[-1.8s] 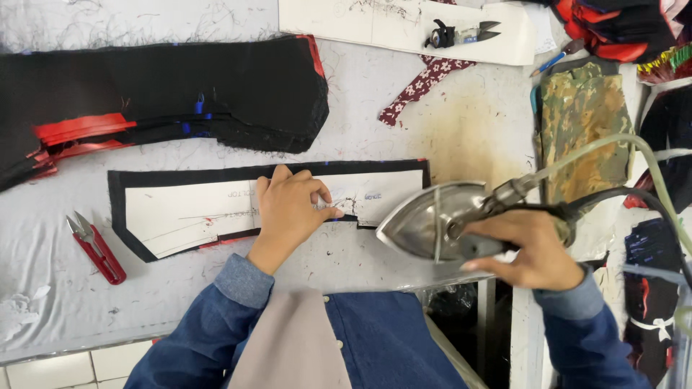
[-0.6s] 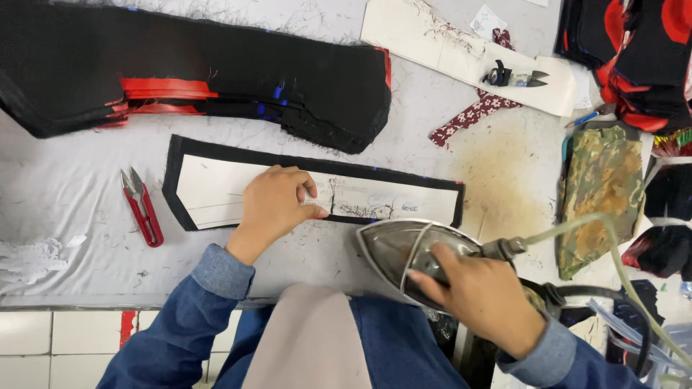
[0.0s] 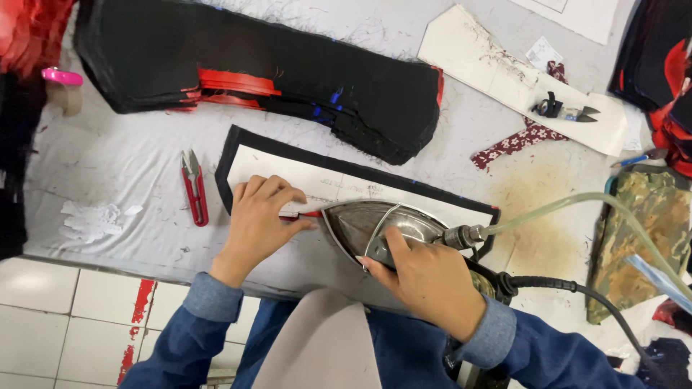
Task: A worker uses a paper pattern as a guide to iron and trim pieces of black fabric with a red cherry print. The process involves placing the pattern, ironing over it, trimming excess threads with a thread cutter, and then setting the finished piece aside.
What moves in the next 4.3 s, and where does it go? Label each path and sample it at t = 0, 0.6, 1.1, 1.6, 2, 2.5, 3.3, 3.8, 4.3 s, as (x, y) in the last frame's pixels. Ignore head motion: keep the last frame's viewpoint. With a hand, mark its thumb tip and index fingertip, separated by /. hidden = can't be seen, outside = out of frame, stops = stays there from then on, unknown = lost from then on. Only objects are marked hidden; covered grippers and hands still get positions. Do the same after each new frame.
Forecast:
steel steam iron with camouflage-wrapped handle: (405, 243) (428, 254) (355, 224) (414, 238) (558, 266) (587, 248) stops
white paper pattern with pen markings: (351, 191) (356, 197) (353, 186) (358, 193) (364, 199) (366, 195) (368, 247) stops
black cherry-print fabric piece: (357, 171) (362, 172) (362, 173) (368, 176) (378, 175) (386, 174) (373, 197) (356, 107) (271, 59)
left hand: (318, 224)/(303, 205) (310, 206)/(295, 199) (243, 178)/(249, 179) (308, 207)/(291, 186) (308, 204)/(298, 184) (259, 210)/(239, 178) (260, 174)/(225, 153) (178, 43)/(166, 28) (97, 96)/(79, 73)
right hand: (366, 263)/(396, 239) (399, 287)/(417, 257) (302, 255)/(323, 225) (376, 261)/(404, 240) (580, 241)/(607, 240) (389, 205)/(409, 189) (466, 242)/(496, 222) (517, 143)/(536, 136) (412, 98)/(441, 68)

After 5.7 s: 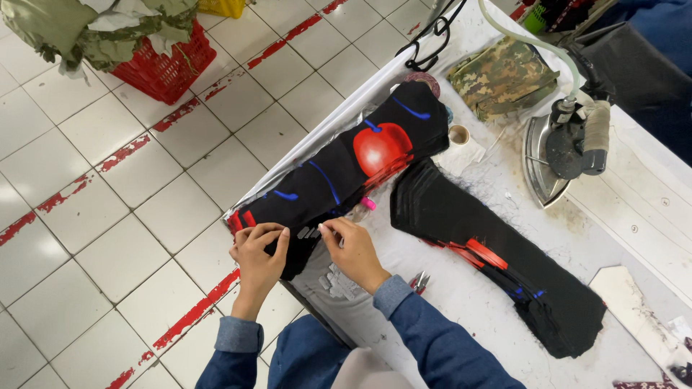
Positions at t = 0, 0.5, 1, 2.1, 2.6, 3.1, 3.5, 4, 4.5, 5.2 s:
black cherry-print fabric piece: (341, 168) (352, 179) (415, 371) outside outside outside outside outside outside outside
small white sticker: hidden (347, 223) (440, 367) hidden hidden outside (445, 382) (391, 334) (339, 282) hidden
left hand: (287, 232)/(288, 237) (279, 226)/(287, 223) (425, 375)/(417, 365) (434, 381)/(448, 372) (441, 388)/(461, 384) outside outside outside outside outside
right hand: (322, 226)/(321, 227) (348, 242)/(329, 231) (435, 374)/(431, 344) (478, 377)/(465, 370) (486, 379)/(472, 379) outside/(469, 383) (448, 384)/(440, 388) (390, 334)/(389, 337) (340, 304)/(340, 292) (397, 327)/(418, 293)

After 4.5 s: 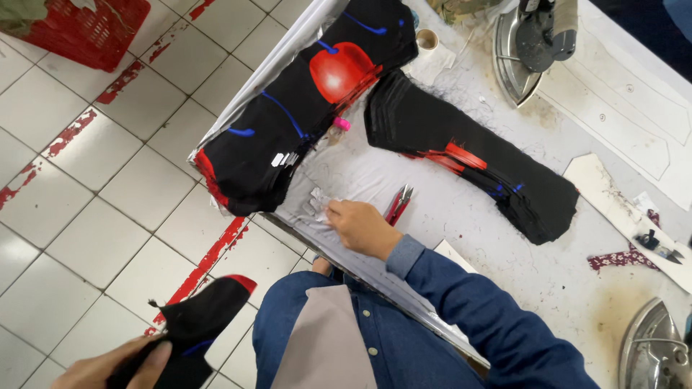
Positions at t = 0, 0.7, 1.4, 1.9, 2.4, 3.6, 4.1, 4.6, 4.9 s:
white paper pattern with pen markings: (454, 257) (454, 257) (472, 323) (462, 324) (462, 324) (462, 324) (472, 325) (485, 263) (483, 269)
black cherry-print fabric piece: (189, 335) (408, 293) (620, 338) (639, 354) (570, 280) (536, 267) (543, 248) stops
left hand: (162, 347)/(162, 335) (372, 297)/(376, 289) (526, 323)/(518, 324) (488, 317)/(475, 308) (420, 238)/(445, 240) (414, 202)/(403, 200) (435, 279)/(411, 279) (434, 211)/(417, 218) (435, 217)/(415, 220)
right hand: (331, 225)/(329, 215) (389, 234)/(405, 201) (470, 298)/(483, 295) (619, 341)/(625, 335) (595, 361)/(591, 350) (602, 325)/(597, 331) (561, 378)/(587, 388) (584, 311)/(589, 317) (583, 317)/(590, 324)

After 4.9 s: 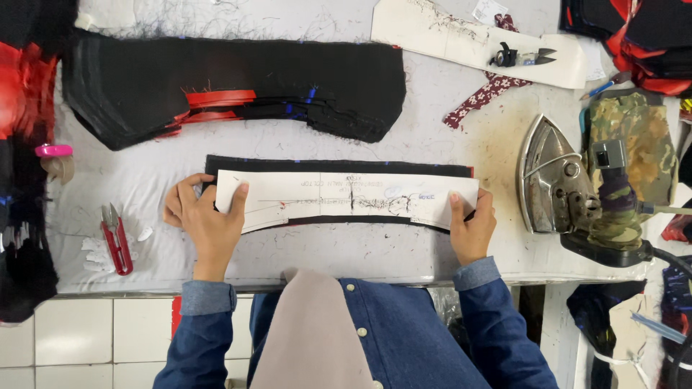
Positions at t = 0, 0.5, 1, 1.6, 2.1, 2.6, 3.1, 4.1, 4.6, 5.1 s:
red thread snips: (116, 240) (116, 240) (116, 240) (116, 240) (116, 240) (116, 240) (116, 240) (107, 219) (440, 263) (415, 253)
left hand: (245, 185)/(225, 202) (244, 187)/(221, 198) (248, 189)/(222, 198) (245, 190)/(220, 201) (217, 194)/(199, 195) (217, 190)/(198, 190) (217, 189)/(198, 190) (115, 222)/(111, 224) (399, 248)/(406, 242) (409, 228)/(415, 203)
right hand: (456, 192)/(471, 192) (453, 195)/(469, 193) (453, 197)/(470, 192) (449, 233)/(449, 211) (443, 231)/(442, 212) (441, 232)/(441, 212) (442, 232)/(441, 212) (462, 253)/(473, 230) (453, 242)/(425, 240) (423, 230)/(401, 254)

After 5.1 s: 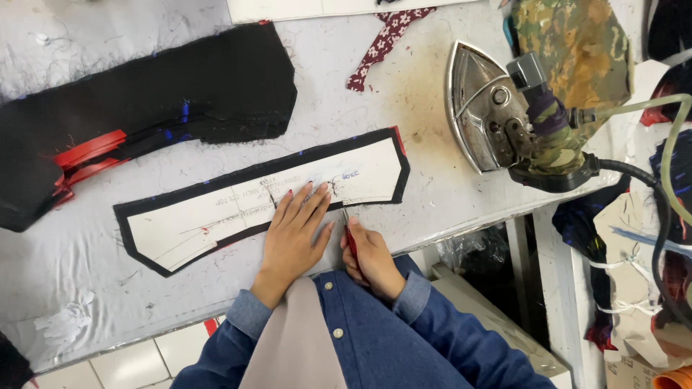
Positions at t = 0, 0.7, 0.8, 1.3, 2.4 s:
red thread snips: (353, 240) (342, 227) (342, 227) (349, 260) (231, 270)
left hand: (333, 220)/(331, 194) (332, 215)/(341, 200) (332, 215)/(341, 200) (318, 230)/(331, 216) (194, 266)/(195, 250)
right hand: (354, 216)/(339, 245) (346, 212)/(338, 239) (345, 212)/(338, 240) (352, 240)/(335, 263) (233, 258)/(227, 287)

